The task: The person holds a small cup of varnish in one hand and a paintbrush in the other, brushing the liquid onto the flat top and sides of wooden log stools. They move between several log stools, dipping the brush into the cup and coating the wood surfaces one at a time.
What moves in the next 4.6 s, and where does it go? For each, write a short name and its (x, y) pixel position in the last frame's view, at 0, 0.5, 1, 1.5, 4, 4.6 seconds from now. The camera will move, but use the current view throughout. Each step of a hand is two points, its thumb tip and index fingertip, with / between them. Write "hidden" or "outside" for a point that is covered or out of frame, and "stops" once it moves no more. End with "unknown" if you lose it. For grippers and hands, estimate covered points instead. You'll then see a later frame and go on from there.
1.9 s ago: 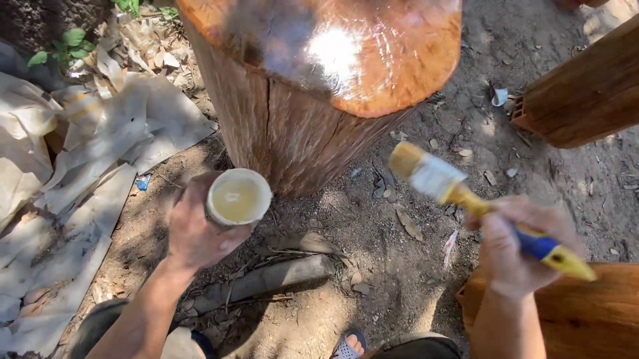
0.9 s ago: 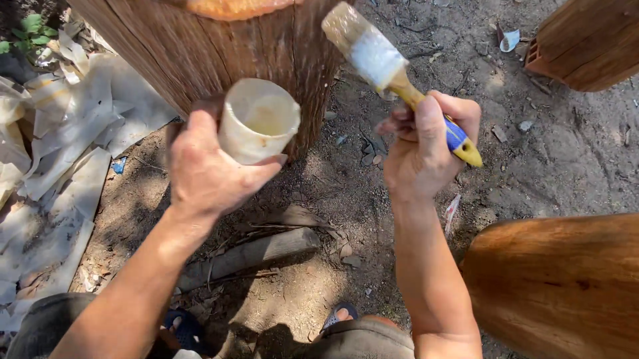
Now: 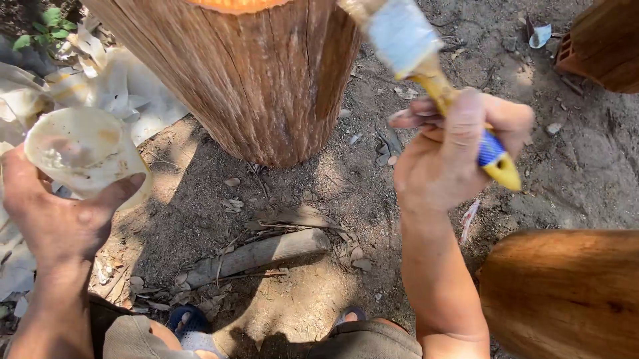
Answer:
small translucent plastic cup: (86, 158) (87, 161) (93, 167) (91, 196) (133, 185) (134, 190)
yellow and blue handled paintbrush: (434, 85) (386, 107) (380, 108) (337, 179) (331, 174) (408, 113)
left hand: (137, 179)/(73, 149) (135, 186)/(85, 160) (117, 193)/(103, 183) (108, 221)/(107, 213) (155, 212)/(118, 185) (177, 212)/(112, 179)
right hand: (476, 103)/(467, 112) (405, 115)/(407, 118) (392, 103)/(391, 106) (343, 177)/(341, 179) (333, 180)/(335, 179) (396, 124)/(394, 132)

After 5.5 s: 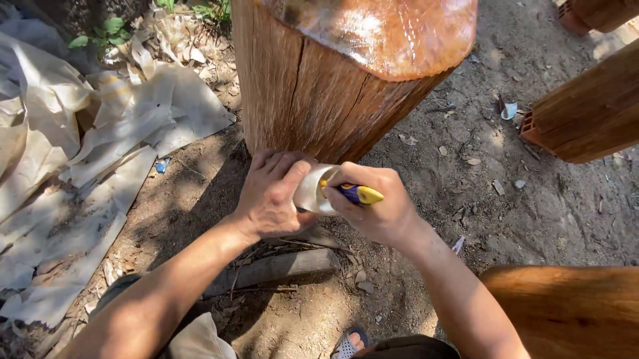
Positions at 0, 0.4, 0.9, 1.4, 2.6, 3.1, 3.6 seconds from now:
small translucent plastic cup: (316, 189) (308, 109) (213, 91) (195, 97) (205, 97) (206, 95) (212, 98)
yellow and blue handled paintbrush: (347, 189) (400, 125) (451, 176) (480, 158) (357, 171) (328, 149) (335, 160)
left hand: (316, 208)/(312, 163) (307, 152)/(282, 88) (232, 129)/(187, 84) (214, 137)/(173, 89) (221, 129)/(177, 76) (227, 138)/(175, 83) (228, 139)/(183, 86)
right hand: (330, 194)/(339, 190) (391, 138)/(399, 128) (441, 184)/(455, 180) (462, 176)/(476, 167) (355, 191)/(345, 180) (318, 170)/(307, 157) (330, 179)/(325, 164)

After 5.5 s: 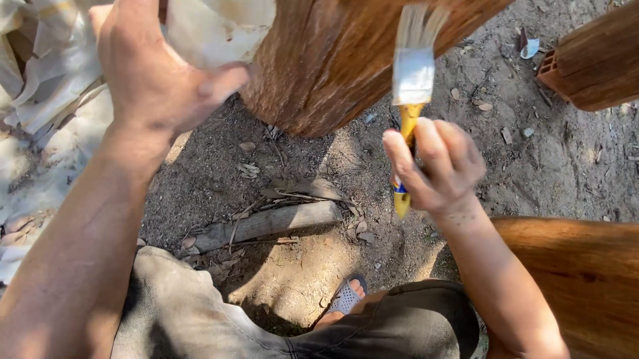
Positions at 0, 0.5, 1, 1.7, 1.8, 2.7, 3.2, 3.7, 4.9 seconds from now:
small translucent plastic cup: (220, 30) (207, 26) (193, 22) (206, 42) (203, 43) (200, 105) (202, 91) (238, 85) outside
yellow and blue handled paintbrush: (409, 112) (366, 111) (305, 152) (322, 140) (373, 109) (378, 145) (510, 105) (489, 111) outside
right hand: (393, 139)/(389, 133) (365, 125)/(355, 112) (308, 161)/(304, 156) (319, 160)/(312, 150) (366, 124)/(360, 111) (372, 150)/(374, 155) (472, 133)/(486, 126) (465, 135)/(474, 138) (255, 6)/outside

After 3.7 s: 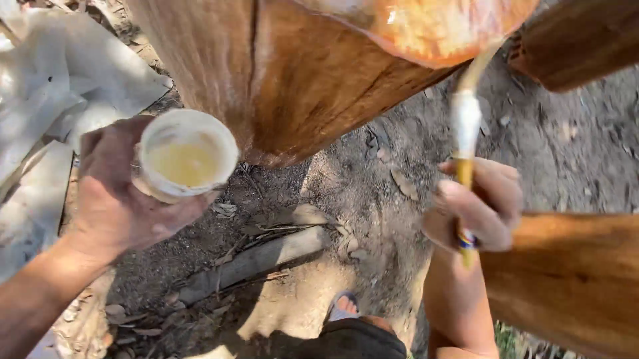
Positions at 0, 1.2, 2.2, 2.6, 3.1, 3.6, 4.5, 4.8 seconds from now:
small translucent plastic cup: (186, 157) (141, 34) outside outside outside outside outside outside
yellow and blue handled paintbrush: (465, 160) (158, 108) (234, 165) (257, 185) (249, 165) (207, 146) (256, 154) (231, 169)
left hand: (210, 189)/(164, 123) (139, 101)/outside outside outside unknown
right hand: (443, 184)/(453, 192) (163, 130)/(158, 136) (215, 205)/(215, 191) (252, 221)/(224, 220) (247, 205)/(210, 194) (213, 169)/(193, 168) (233, 193)/(227, 180) (234, 191)/(221, 183)

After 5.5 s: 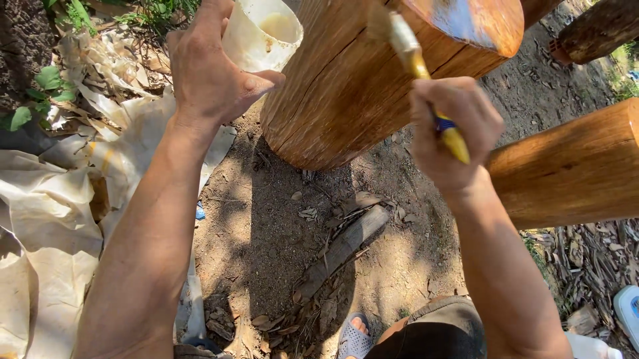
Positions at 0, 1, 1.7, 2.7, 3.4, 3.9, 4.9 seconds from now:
small translucent plastic cup: (262, 36) (265, 38) (256, 47) (256, 49) (271, 84) (296, 164) (312, 109)
yellow and blue handled paintbrush: (421, 78) (417, 17) (487, 129) hidden (362, 179) (372, 186) (378, 116)
left hand: (283, 85)/(242, 13) (284, 84)/(241, 12) (278, 86)/(239, 19) (274, 87)/(237, 30) (277, 118)/(265, 55) (291, 180)/(281, 143) (298, 130)/(298, 87)
right hand: (416, 99)/(417, 98) (440, 30)/(428, 33) (474, 142)/(480, 146) (404, 1)/(409, 52) (367, 189)/(360, 184) (373, 198)/(370, 191) (377, 123)/(379, 115)

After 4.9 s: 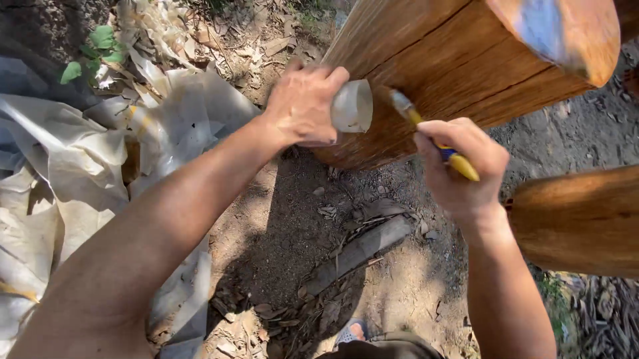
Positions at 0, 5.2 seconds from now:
small translucent plastic cup: (350, 106) (285, 55)
yellow and blue handled paintbrush: (423, 127) (364, 169)
left hand: (332, 125)/(340, 80) (286, 73)/(280, 37)
right hand: (421, 134)/(425, 126) (361, 179)/(368, 173)

